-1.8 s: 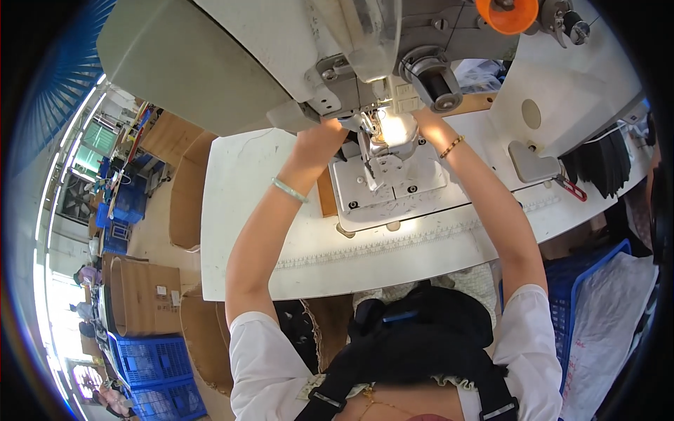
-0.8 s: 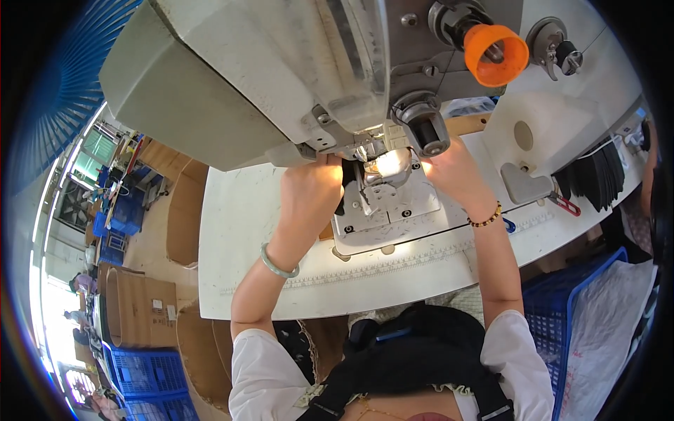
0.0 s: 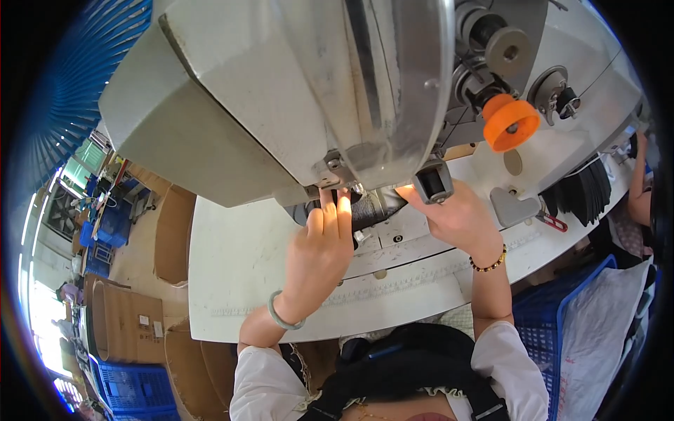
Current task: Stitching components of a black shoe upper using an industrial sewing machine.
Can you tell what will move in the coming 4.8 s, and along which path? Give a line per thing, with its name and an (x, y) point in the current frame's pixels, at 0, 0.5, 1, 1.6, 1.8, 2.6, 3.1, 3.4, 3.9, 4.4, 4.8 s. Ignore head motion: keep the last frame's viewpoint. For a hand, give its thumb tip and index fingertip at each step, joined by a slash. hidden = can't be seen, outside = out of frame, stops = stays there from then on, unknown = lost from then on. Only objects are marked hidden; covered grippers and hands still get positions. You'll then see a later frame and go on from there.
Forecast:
black shoe upper: (360, 212) (364, 217) (366, 218) (365, 217) (365, 217) (368, 218) (368, 215) (366, 217) (355, 210) (349, 211) (346, 212)
left hand: (328, 228)/(336, 195) (322, 230)/(339, 196) (322, 232)/(340, 196) (324, 230)/(340, 194) (324, 231)/(340, 195) (338, 228)/(350, 214) (340, 218)/(351, 214) (333, 217)/(350, 214) (325, 210)/(341, 199) (326, 203)/(333, 197) (325, 202)/(333, 195)
right hand: (427, 206)/(413, 192) (424, 217)/(414, 201) (425, 219)/(415, 202) (425, 216)/(416, 201) (429, 215)/(416, 201) (415, 207)/(402, 195) (414, 202)/(399, 189) (417, 198)/(401, 188) (419, 188)/(402, 179) stops

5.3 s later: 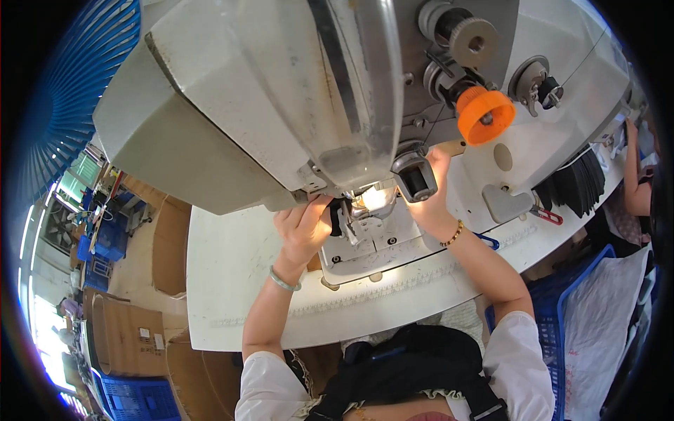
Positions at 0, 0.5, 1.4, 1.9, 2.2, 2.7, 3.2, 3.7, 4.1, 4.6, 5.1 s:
black shoe upper: (337, 215) (323, 196) (329, 191) (337, 189) (346, 194) (355, 214) (361, 216) (366, 223) (365, 224) (365, 225) (365, 219)
left hand: (317, 203)/(327, 194) (306, 181)/(305, 180) (312, 175)/(311, 166) (319, 187)/(325, 179) (321, 197)/(326, 185) (323, 222)/(335, 204) (325, 227)/(339, 208) (329, 229)/(343, 214) (329, 235)/(342, 214) (330, 237)/(344, 217) (329, 229)/(341, 213)
right hand: (394, 178)/(415, 150) (361, 164)/(361, 156) (387, 148)/(385, 142) (393, 167)/(388, 158) (398, 174)/(386, 166) (400, 195)/(388, 185) (405, 200)/(392, 186) (412, 206)/(410, 197) (412, 202)/(409, 194) (411, 207)/(407, 200) (409, 203)/(400, 194)

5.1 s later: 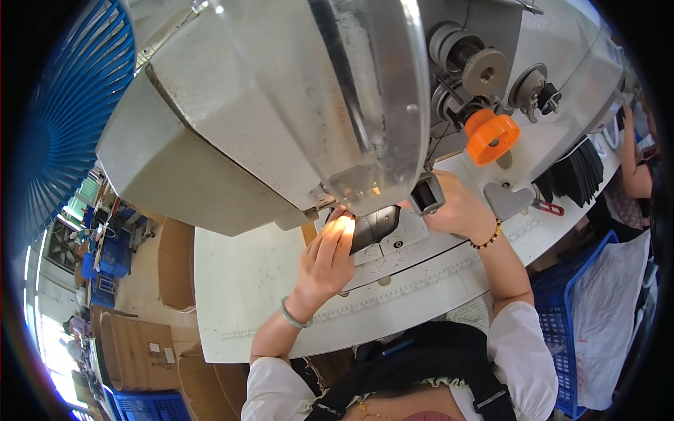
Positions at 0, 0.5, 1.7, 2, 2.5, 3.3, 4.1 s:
right hand: (413, 208)/(405, 200) (415, 205)/(405, 198) (418, 204)/(413, 199) (415, 203)/(406, 196) (413, 203)/(399, 197) (416, 199)/(401, 192) (412, 194)/(394, 193)

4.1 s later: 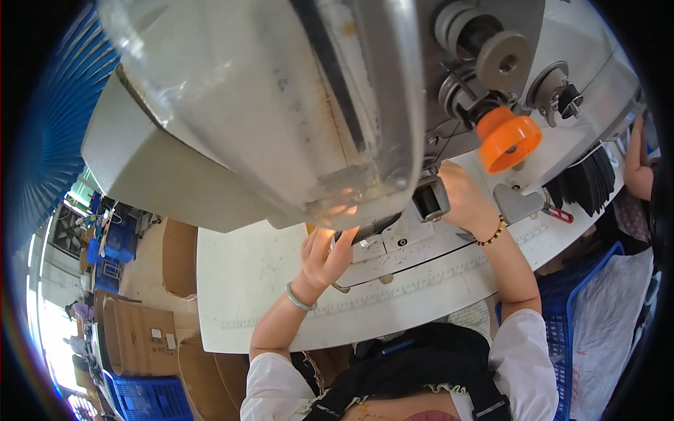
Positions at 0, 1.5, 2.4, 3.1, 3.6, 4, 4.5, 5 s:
black shoe upper: (369, 227) (362, 214) (342, 213) (342, 205) (348, 205) stops
left hand: (345, 222)/(352, 219) (339, 212)/(343, 209) (336, 215)/(343, 212) (334, 207)/(338, 201) (335, 205)/(335, 204) (338, 203)/(343, 198) (338, 202)/(339, 201) (333, 201)/(340, 200)
right hand: (419, 193)/(400, 191) (413, 191)/(405, 184) (412, 191)/(402, 189) (404, 190)/(401, 185) (408, 188)/(402, 183) (411, 186)/(406, 182) (410, 184)/(403, 181) (406, 182)/(400, 182)

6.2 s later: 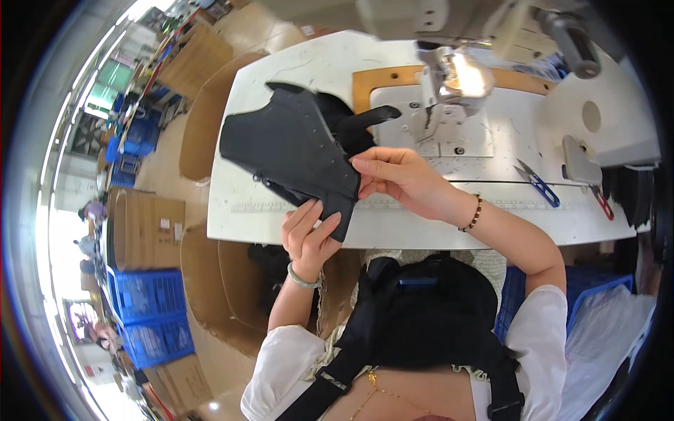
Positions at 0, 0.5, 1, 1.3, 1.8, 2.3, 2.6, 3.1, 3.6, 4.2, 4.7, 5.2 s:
black shoe upper: (300, 147) (295, 159) (294, 144) (289, 171) (425, 227) (459, 234) (457, 233) (457, 236) (459, 230) (434, 227) (429, 223) (430, 223)
blue-handled thread snips: (538, 183) (538, 183) (538, 183) (538, 183) (549, 172) (538, 170) (520, 152) (529, 152) (522, 166) (464, 186) (415, 167) (414, 165)
left hand: (333, 210)/(334, 217) (324, 221)/(323, 229) (315, 206)/(313, 200) (235, 186)/(225, 171) (400, 128)/(397, 140) (440, 141)/(430, 154) (431, 143)/(429, 149) (438, 141)/(434, 152) (432, 160)/(412, 143) (393, 184)/(383, 175) (390, 185)/(390, 169) (391, 184)/(385, 170)
right hand: (365, 160)/(351, 172) (352, 180)/(345, 180) (359, 176)/(349, 180) (500, 197)/(502, 189) (543, 180)/(543, 170) (500, 174)/(498, 134) (490, 166)/(484, 129) (493, 163)/(491, 132) (474, 184)/(471, 150) (442, 205)/(452, 166) (421, 190)/(430, 159) (421, 189)/(428, 159)

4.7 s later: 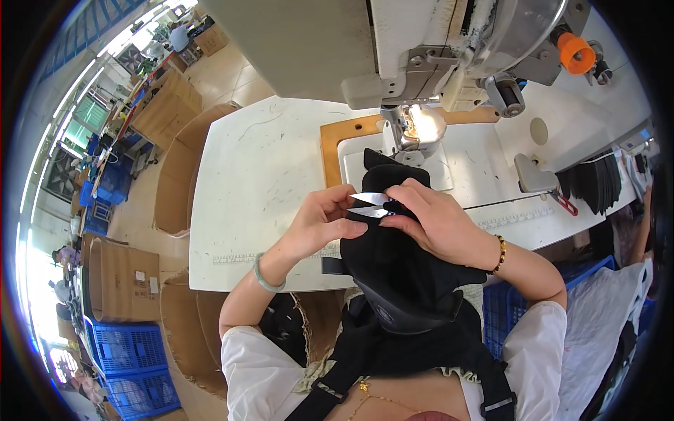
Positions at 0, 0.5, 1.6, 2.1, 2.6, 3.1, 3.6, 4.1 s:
black shoe upper: (400, 253) (400, 252) (396, 253) (201, 151) hidden hidden hidden hidden
blue-handled thread snips: (383, 205) (380, 203) (364, 202) (507, 230) hidden hidden hidden hidden
black shoe upper: hidden hidden hidden hidden hidden (261, 349) (265, 348) (172, 325)
left hand: (362, 225)/(360, 211) (362, 223)/(356, 212) (360, 225)/(348, 214) (149, 204)/(158, 203) (212, 341)/(217, 340) (276, 366)/(267, 367) (281, 351)/(274, 352) (162, 333)/(170, 338)
right hand: (389, 225)/(394, 198) (390, 225)/(392, 198) (386, 219)/(387, 197) (528, 206)/(533, 188) (495, 184)/(502, 164) (465, 132)/(459, 123) (467, 138)/(464, 133) (446, 156)/(443, 135)

